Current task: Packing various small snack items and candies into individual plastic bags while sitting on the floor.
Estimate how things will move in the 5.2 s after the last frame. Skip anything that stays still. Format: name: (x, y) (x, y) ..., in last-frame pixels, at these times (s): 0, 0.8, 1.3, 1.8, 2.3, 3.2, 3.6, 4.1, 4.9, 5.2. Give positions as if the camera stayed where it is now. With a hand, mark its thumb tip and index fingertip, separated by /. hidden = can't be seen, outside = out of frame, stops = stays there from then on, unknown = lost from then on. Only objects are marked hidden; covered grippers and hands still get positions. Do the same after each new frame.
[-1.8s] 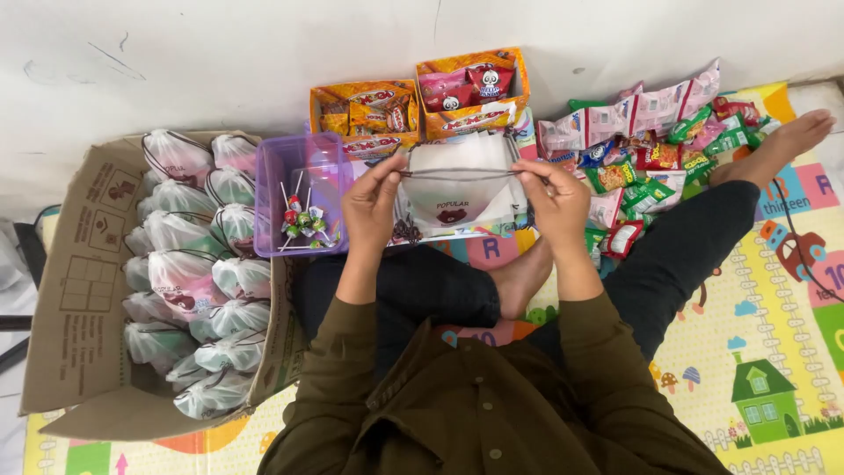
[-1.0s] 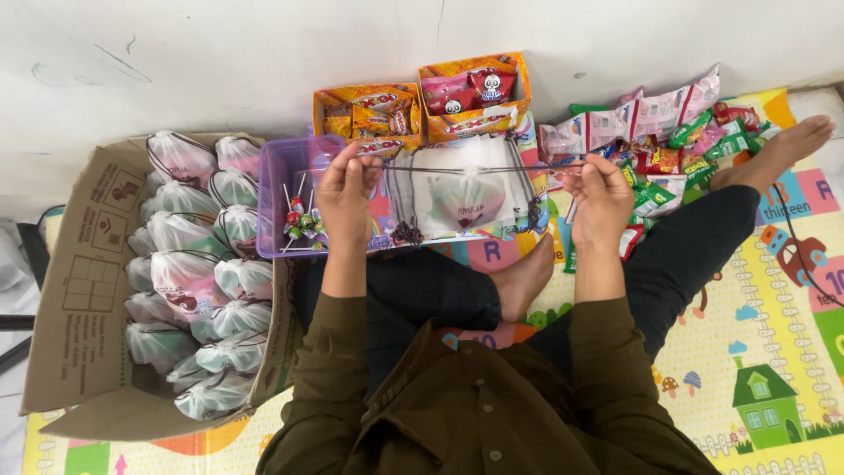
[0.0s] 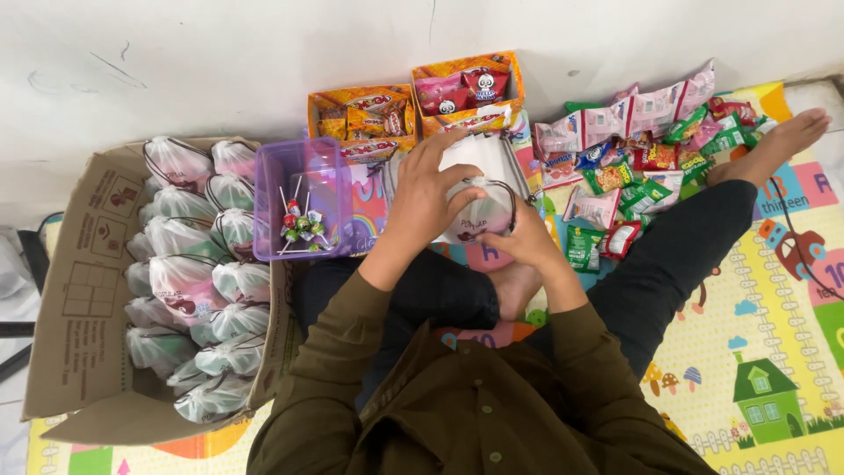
filled frosted drawstring bag: (481, 211) (464, 207) (358, 231) (119, 294) (179, 327) stops
left hand: (487, 189)/(479, 176) (452, 252)/(414, 157) (359, 263)/(323, 178) (131, 327)/(94, 298) (178, 354)/(163, 329) (232, 224)/(230, 203) (407, 188)/(415, 198) (425, 190)/(431, 189) (482, 238)/(491, 235) (486, 244)/(495, 244)
right hand: (470, 241)/(492, 189) (470, 242)/(486, 191) (429, 261)/(437, 189) (486, 212)/(487, 175) (488, 222)/(484, 191) (488, 205)/(487, 196) (443, 217)/(440, 208) (492, 217)/(490, 210) (462, 265)/(464, 242) (474, 247)/(466, 244)

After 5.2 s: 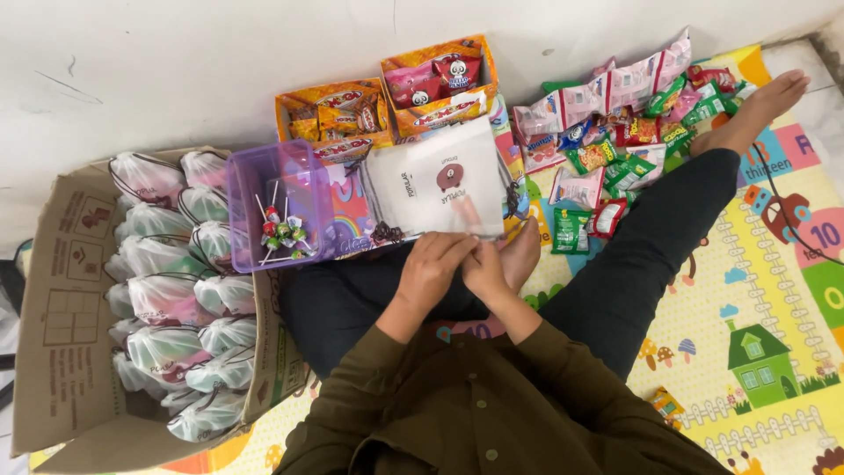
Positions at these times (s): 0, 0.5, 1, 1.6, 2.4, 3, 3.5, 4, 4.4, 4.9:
frosted drawstring bag with bear print: (439, 182) (430, 180) (426, 166) (427, 165) (435, 164) stops
green Garuda Rosta packet: (629, 172) (629, 172) (629, 172) (618, 173) (498, 236) (484, 226) (482, 225) (477, 231) (487, 238) (397, 191)
left hand: (465, 243)/(475, 242) (449, 221)/(455, 214) (465, 214)/(465, 194) (477, 217)/(488, 202) (465, 225)/(467, 219) (440, 222)/(444, 222) (438, 216)/(444, 216) (425, 228)/(440, 221) (451, 239)/(443, 219) (394, 226)/(364, 203)
right hand: (458, 243)/(450, 241) (422, 248)/(425, 248) (594, 181)/(596, 166) (622, 175)/(627, 165) (535, 242)/(536, 230) (528, 208)/(526, 212) (525, 205)/(527, 207) (511, 257)/(505, 249) (518, 251)/(539, 234) (418, 183)/(416, 172)

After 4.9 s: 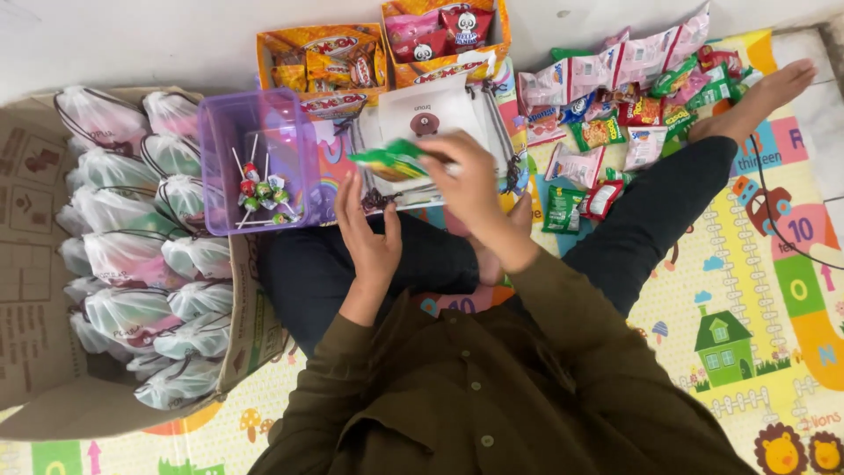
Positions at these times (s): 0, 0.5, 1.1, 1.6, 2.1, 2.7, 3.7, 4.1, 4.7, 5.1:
green Garuda Rosta packet: (393, 161) (333, 133) (339, 119) stops
green Garuda Rosta packet: (597, 133) (597, 133) (597, 133) (597, 133) (597, 133) (597, 133) (475, 59) (412, 10) (416, 37) (416, 37)
left hand: (386, 199)/(355, 172) (381, 188)/(348, 146) (387, 177)/(380, 157) (348, 129)/(334, 76) (387, 121)/(375, 72) (450, 125)/(442, 80) (416, 161)/(405, 134) (371, 158)/(359, 136) (370, 160)/(337, 134) (371, 148)/(330, 122)
right hand: (416, 153)/(415, 141) (342, 114)/(327, 109) (591, 150)/(591, 133) (565, 129)/(565, 117) (614, 154)/(635, 140) (622, 151)/(634, 134) (462, 81)/(479, 40) (432, 40)/(400, 1) (349, 117)/(348, 79) (360, 110)/(359, 85)

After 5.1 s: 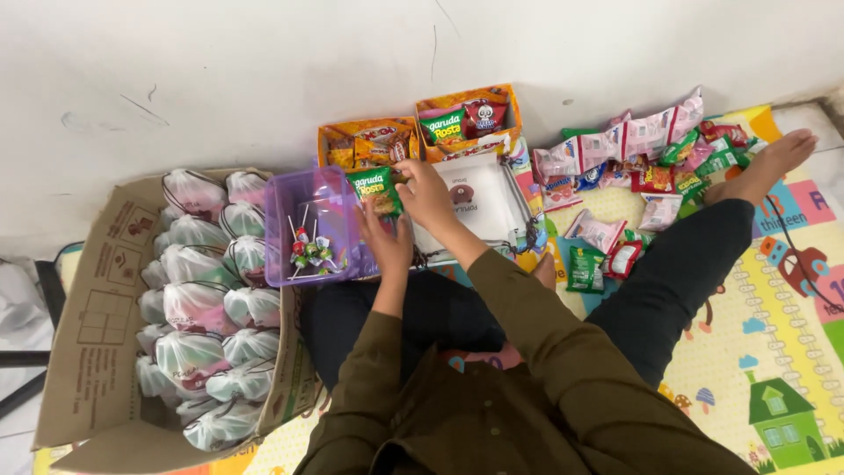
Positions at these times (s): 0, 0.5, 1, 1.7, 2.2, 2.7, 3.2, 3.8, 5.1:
frosted drawstring bag with bear print: (468, 197) (468, 197) (468, 197) (468, 197) (467, 198) (472, 207) (476, 212) (478, 216) (464, 206)
green Garuda Rosta packet: (376, 191) (383, 186) (437, 234) (482, 274) (501, 279) (511, 263) (499, 238) (476, 192) (476, 192)
left hand: (404, 216)/(370, 195) (405, 213)/(382, 189) (399, 244)/(396, 224) (443, 249)/(446, 255) (458, 256)/(463, 242) (470, 256)/(479, 250) (485, 263)/(492, 258) (457, 269)/(451, 248) (452, 264)/(446, 241)
right hand: (396, 185)/(396, 165) (429, 195)/(432, 174) (454, 241)/(465, 232) (504, 286)/(512, 290) (524, 295)/(529, 301) (523, 282)/(527, 288) (503, 275)/(512, 270) (490, 271)/(490, 250) (502, 268)/(489, 256)

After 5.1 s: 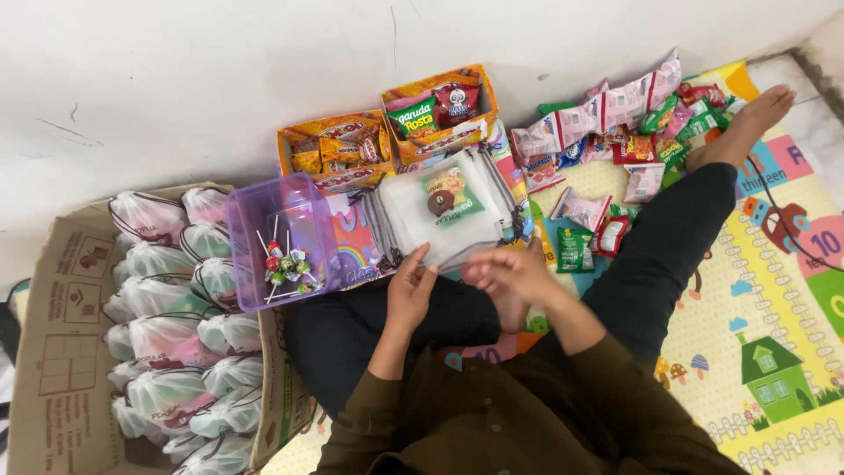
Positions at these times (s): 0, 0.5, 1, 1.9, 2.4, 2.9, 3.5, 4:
red Hello Panda packet: (456, 102) (456, 102) (450, 99) (459, 246) (476, 286) (482, 300) (481, 268) (461, 246)
left hand: (433, 269)/(426, 244) (421, 275)/(407, 245) (416, 275)/(405, 245) (424, 242)/(434, 244) (446, 274)/(446, 275) (445, 276)/(442, 271) (451, 267)/(455, 261) (458, 266)/(460, 261)
right hand: (486, 269)/(472, 257) (472, 94)/(479, 88) (476, 84)/(474, 81) (483, 264)/(493, 263) (490, 291)/(492, 284) (499, 304)/(501, 304) (488, 272)/(493, 269) (475, 262)/(487, 257)

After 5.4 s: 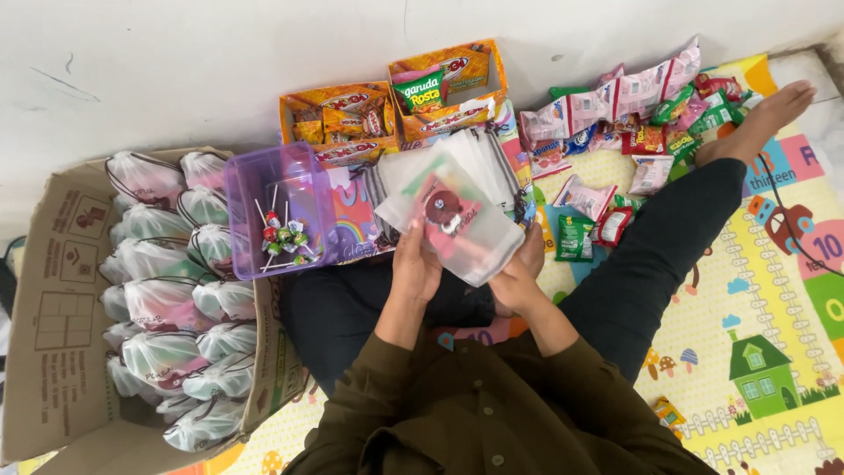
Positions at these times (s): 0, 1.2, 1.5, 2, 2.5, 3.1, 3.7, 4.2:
frosted drawstring bag with bear print: (451, 218) (460, 219) (472, 222) (448, 217) (437, 191) (450, 182) (442, 181) (439, 195)
green Garuda Rosta packet: (435, 187) (471, 193) (483, 194) (463, 190) (450, 177) (436, 169) (429, 179) (429, 181)
red Hello Panda packet: (444, 214) (428, 210) (443, 219) (424, 201) (418, 179) (462, 155) (462, 166) hidden
left hand: (416, 211)/(427, 199) (442, 217)/(446, 211) (457, 226)/(455, 214) (454, 201)/(424, 184) (428, 192)/(376, 163) (459, 192)/(411, 141) (462, 212)/(448, 191) (451, 217)/(446, 192)
right hand: (475, 268)/(469, 239) (467, 281)/(471, 256) (490, 263)/(530, 227) (478, 261)/(486, 221) (476, 269)/(475, 235) (481, 208)/(475, 181) (489, 198)/(477, 192) (379, 115)/(372, 108)

